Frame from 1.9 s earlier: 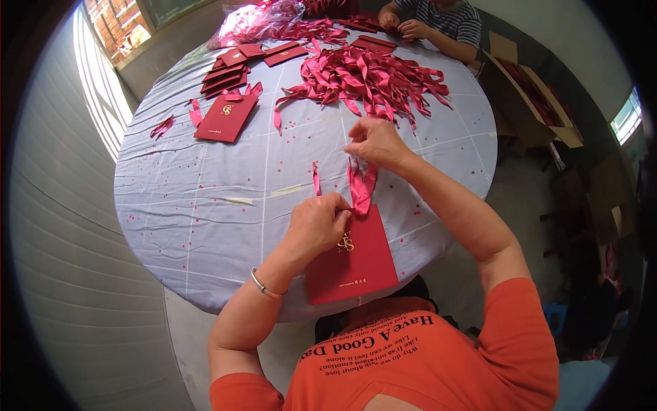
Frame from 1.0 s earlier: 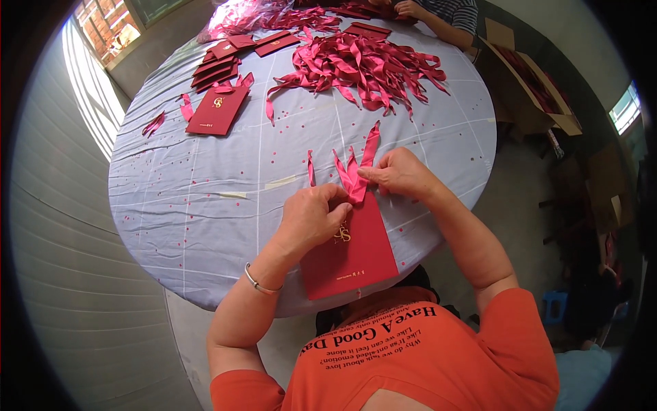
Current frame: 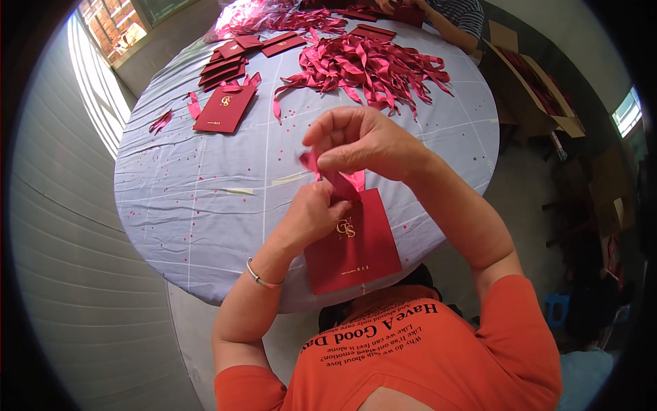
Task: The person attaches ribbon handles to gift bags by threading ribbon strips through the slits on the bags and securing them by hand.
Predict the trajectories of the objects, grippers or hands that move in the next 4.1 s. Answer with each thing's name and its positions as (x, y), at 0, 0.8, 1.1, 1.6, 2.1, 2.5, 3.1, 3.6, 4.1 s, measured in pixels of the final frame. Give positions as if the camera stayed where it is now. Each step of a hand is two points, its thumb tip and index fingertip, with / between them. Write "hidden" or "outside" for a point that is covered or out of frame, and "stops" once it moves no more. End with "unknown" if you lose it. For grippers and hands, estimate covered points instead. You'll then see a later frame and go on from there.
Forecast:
pink satin ribbon: (334, 179) (353, 188) (344, 183) (343, 181) (343, 184) (344, 184) hidden hidden (336, 204)
left hand: (341, 205)/(339, 200) (299, 199)/(304, 194) (302, 214)/(305, 207) (311, 215)/(310, 210) (312, 214)/(310, 211) (313, 213)/(310, 212) (310, 211)/(311, 210) stops
right hand: (321, 163)/(305, 142) (359, 187)/(356, 186) (340, 207)/(338, 198) (342, 203)/(338, 198) (343, 212)/(339, 207) (338, 214)/(337, 212) (332, 219)/(329, 213) (320, 212)/(326, 207) (338, 209)/(334, 194)

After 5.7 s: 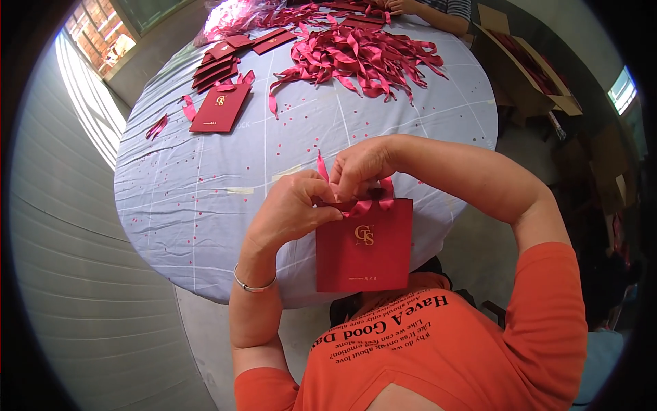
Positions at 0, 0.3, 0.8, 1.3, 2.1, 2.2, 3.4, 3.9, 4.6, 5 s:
red gift bag with gold logo: (363, 247) (362, 242) (365, 247) (367, 252) (361, 252) (361, 251) (338, 228) (328, 234) (329, 215) (344, 209)
pink satin ribbon: (362, 207) (351, 203) (355, 205) (361, 209) (356, 214) (356, 214) (329, 192) (318, 199) (324, 179) (328, 176)
left hand: (333, 216)/(328, 204) (331, 216)/(327, 205) (330, 222)/(322, 210) (336, 225)/(334, 209) (334, 225)/(329, 212) (332, 225)/(328, 212) (303, 163)/(301, 160) (272, 148)/(263, 141) (292, 154)/(299, 159) (312, 189)/(314, 162)
right hand: (342, 206)/(343, 204) (338, 200)/(344, 200) (342, 202)/(339, 204) (349, 206)/(345, 208) (366, 158)/(370, 147) (374, 166)/(379, 157) (359, 186)/(345, 177) (349, 198)/(336, 188) (355, 178)/(335, 157) (341, 180)/(337, 157)

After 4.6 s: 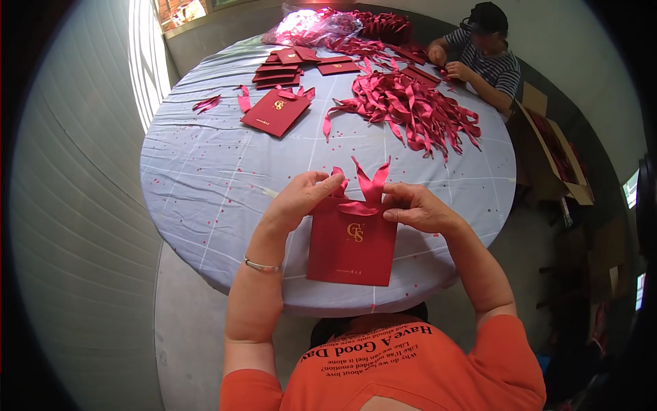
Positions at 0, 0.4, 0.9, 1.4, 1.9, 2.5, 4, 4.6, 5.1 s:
red gift bag with gold logo: (352, 241) (367, 240) (370, 241) (378, 245) (380, 247) (383, 245) (293, 103) (272, 111) (276, 106)
pink satin ribbon: (357, 209) (363, 207) (363, 210) (380, 213) (383, 214) (387, 219) (307, 82) (278, 90) (283, 88)
left hand: (339, 177)/(340, 184) (344, 214)/(351, 191) (346, 216)/(355, 190) (353, 222)/(367, 193) (354, 225)/(369, 196) (343, 217)/(372, 194) (271, 148)/(270, 147) (274, 153)/(273, 148) (273, 153)/(271, 149)
right hand: (385, 216)/(372, 192) (372, 214)/(376, 193) (365, 214)/(369, 210) (387, 197)/(393, 199) (394, 185)/(397, 196) (405, 229)/(403, 212) (294, 96)/(303, 93) (290, 101)/(307, 87) (335, 97)/(346, 89)

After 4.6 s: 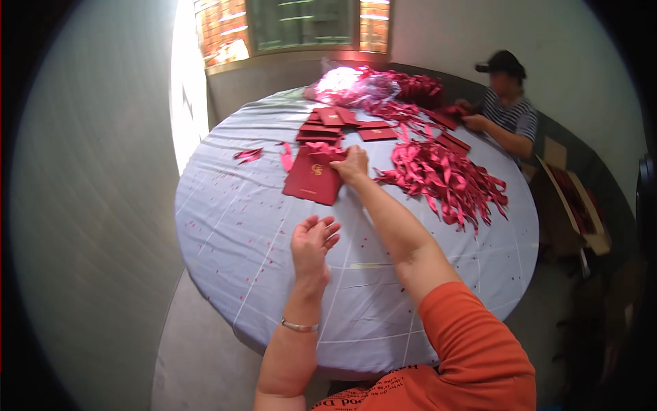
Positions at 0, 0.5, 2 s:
left hand: (319, 221)/(316, 215) (318, 222)/(315, 216) (349, 248)/(348, 237)
right hand: (330, 164)/(347, 152) (373, 165)/(384, 158) (435, 250)/(434, 242)

